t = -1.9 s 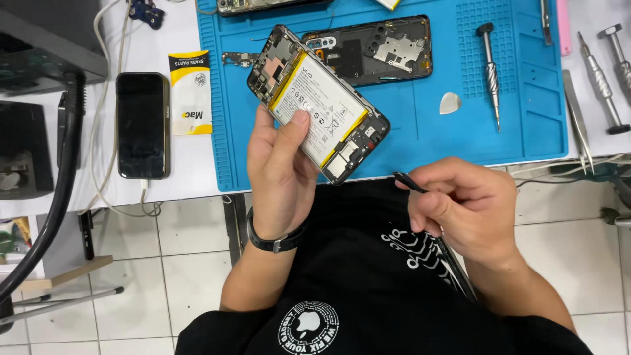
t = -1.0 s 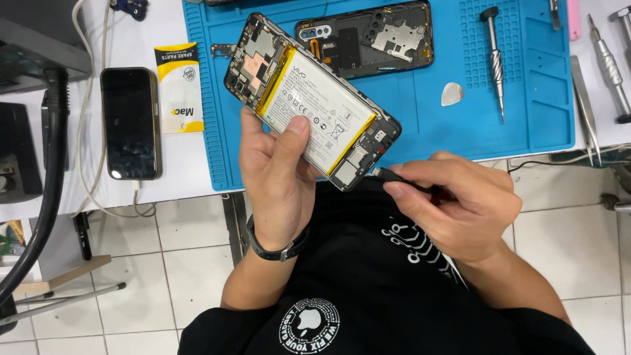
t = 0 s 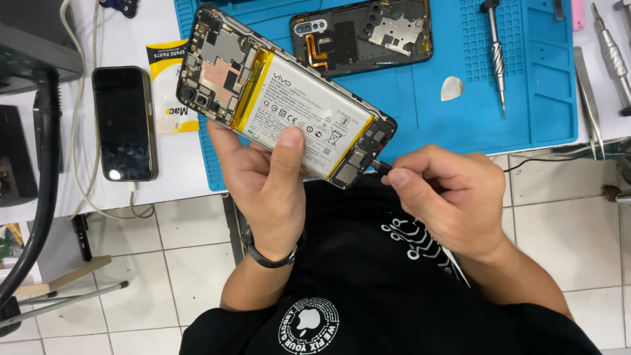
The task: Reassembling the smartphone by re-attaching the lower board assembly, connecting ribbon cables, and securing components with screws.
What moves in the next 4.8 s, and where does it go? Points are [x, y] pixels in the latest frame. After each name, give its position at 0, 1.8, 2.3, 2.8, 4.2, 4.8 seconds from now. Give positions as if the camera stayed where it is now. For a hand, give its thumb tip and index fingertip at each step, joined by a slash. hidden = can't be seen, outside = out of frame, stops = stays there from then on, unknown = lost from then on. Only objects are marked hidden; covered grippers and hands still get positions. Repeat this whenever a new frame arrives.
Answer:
vivo smartphone with exposed battery: [286, 99] [374, 101] [395, 99] [393, 100] [315, 165] [287, 147]
black charging cable: [385, 169] [425, 174] [436, 176] [434, 177] hidden [383, 161]
left hand: [293, 136]/[229, 92] [374, 127]/[341, 86] [396, 127]/[362, 76] [394, 126]/[362, 76] [338, 223]/[289, 98] [302, 188]/[297, 100]
right hand: [397, 177]/[394, 187] outside unknown

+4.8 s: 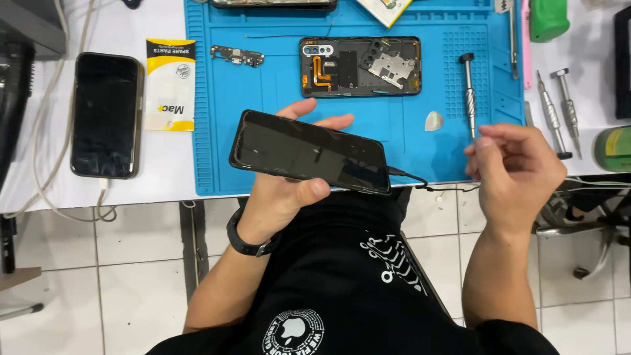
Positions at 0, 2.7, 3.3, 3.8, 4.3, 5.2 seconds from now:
vivo smartphone with exposed battery: [310, 153] [323, 151] [354, 147] [353, 158] [354, 162] [378, 156]
black charging cable: [399, 173] [407, 167] [428, 171] [404, 178] [383, 183] [443, 167]
left hand: [328, 191]/[317, 111] [338, 182]/[326, 118] [366, 178]/[347, 117] [358, 186]/[346, 123] [358, 187]/[346, 129] [398, 192]/[374, 131]
right hand: [488, 141]/[485, 137] [623, 151]/[586, 152] [550, 155]/[546, 135] unknown

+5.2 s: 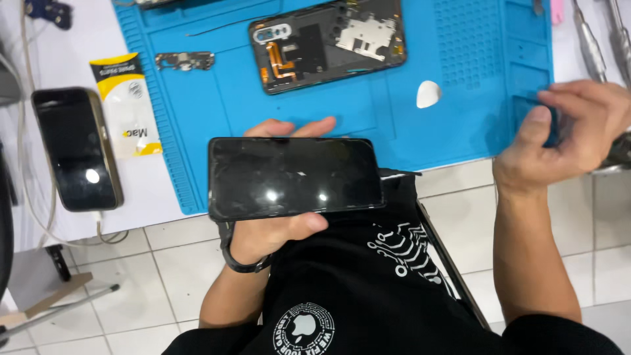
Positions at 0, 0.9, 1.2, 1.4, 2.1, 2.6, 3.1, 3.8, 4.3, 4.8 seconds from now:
vivo smartphone with exposed battery: [296, 177] [253, 191] [255, 195] [255, 196] [262, 195] [253, 204] [251, 204] [249, 203] [254, 200] [239, 208]
black charging cable: [390, 173] [323, 191] [331, 196] [334, 195] [358, 183] [344, 199] [337, 201] [331, 208] [343, 209] [337, 246]
left hand: [323, 227]/[292, 138] [286, 251]/[257, 153] [294, 252]/[258, 157] [290, 252]/[257, 156] [293, 250]/[262, 144] [284, 258]/[252, 156] [281, 260]/[253, 156] [279, 261]/[255, 153] [282, 258]/[259, 135] [239, 282]/[259, 127]
right hand: [549, 116]/[544, 103] [545, 101]/[545, 86] [528, 112]/[528, 111] [460, 110]/[454, 125] [443, 103]/[451, 94] outside outside outside outside [415, 71]/[414, 69]

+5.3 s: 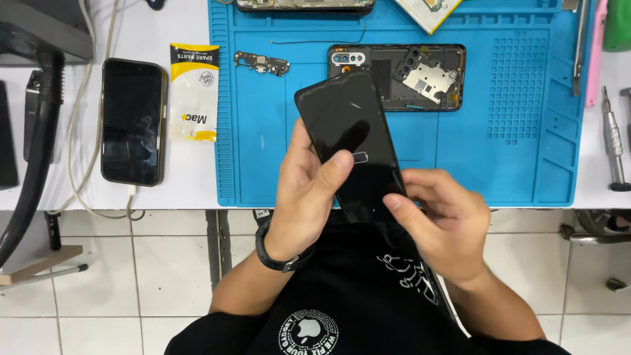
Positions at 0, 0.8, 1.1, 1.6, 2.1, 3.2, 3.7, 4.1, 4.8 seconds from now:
vivo smartphone with exposed battery: [353, 153] [364, 177] stops
black charging cable: [410, 241] [391, 255] [393, 250] [392, 251] [391, 252] hidden hidden hidden hidden
left hand: [346, 160]/[341, 113] [363, 160]/[362, 138] [362, 164]/[360, 137] [365, 165]/[360, 139] [364, 165]/[359, 135] [365, 162]/[366, 131] stops
right hand: [391, 204]/[401, 182] [401, 184]/[403, 191] [401, 183]/[403, 191] [401, 185]/[403, 194] [398, 185]/[406, 197] [400, 183]/[404, 192] stops

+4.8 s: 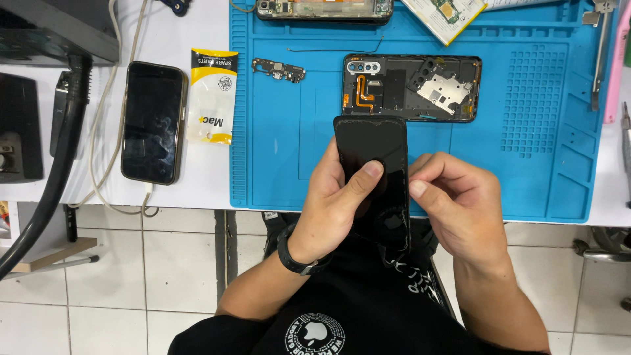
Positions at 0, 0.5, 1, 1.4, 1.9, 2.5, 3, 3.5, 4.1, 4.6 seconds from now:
vivo smartphone with exposed battery: [375, 182] [373, 179] [380, 166] [391, 196] [384, 191] [382, 182] stops
black charging cable: hidden hidden [417, 244] [469, 241] [464, 212] hidden hidden [458, 182] stops
left hand: [377, 169]/[379, 139] [372, 166]/[375, 138] [352, 179]/[358, 130] [356, 238]/[346, 135] [354, 242]/[340, 154] [345, 225]/[324, 156] [339, 218]/[325, 146] [310, 133]/[325, 148] [372, 140]/[365, 138] [399, 105]/[413, 119]
right hand: [412, 189]/[417, 198] [414, 193]/[407, 191] [424, 183]/[424, 167] [430, 185]/[422, 175] [414, 246]/[418, 173] [410, 229]/[420, 157] [418, 222]/[431, 157] [549, 192]/[552, 182] [565, 195]/[558, 192] outside

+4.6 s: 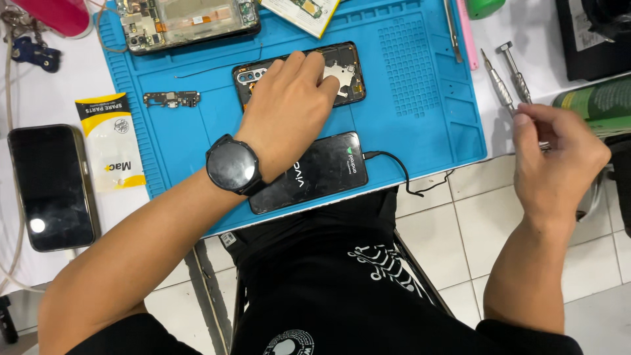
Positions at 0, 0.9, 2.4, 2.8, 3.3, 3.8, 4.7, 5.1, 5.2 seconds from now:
long metal tweezers: hidden hidden hidden [351, 53] [337, 74] [369, 63] [390, 69] [361, 68] [354, 70]
small blue side-button strip: [325, 105] [325, 105] [325, 105] [325, 105] [325, 105] [325, 105] [326, 102] [297, 115] [296, 117]
left hand: [297, 100]/[311, 109] [238, 109]/[246, 103] [261, 135]/[256, 120] [255, 128]/[258, 120] [255, 126]/[260, 123] [242, 127]/[268, 126] [248, 123]/[265, 119] [275, 128]/[268, 115] [272, 123]/[264, 128]
right hand: [527, 121]/[525, 114] [492, 26]/[482, 21] outside/[356, 6] [308, 83]/[319, 83] [298, 104]/[306, 101] [324, 89]/[333, 86] [344, 92]/[351, 90] [314, 102]/[322, 95] [310, 105]/[319, 99]

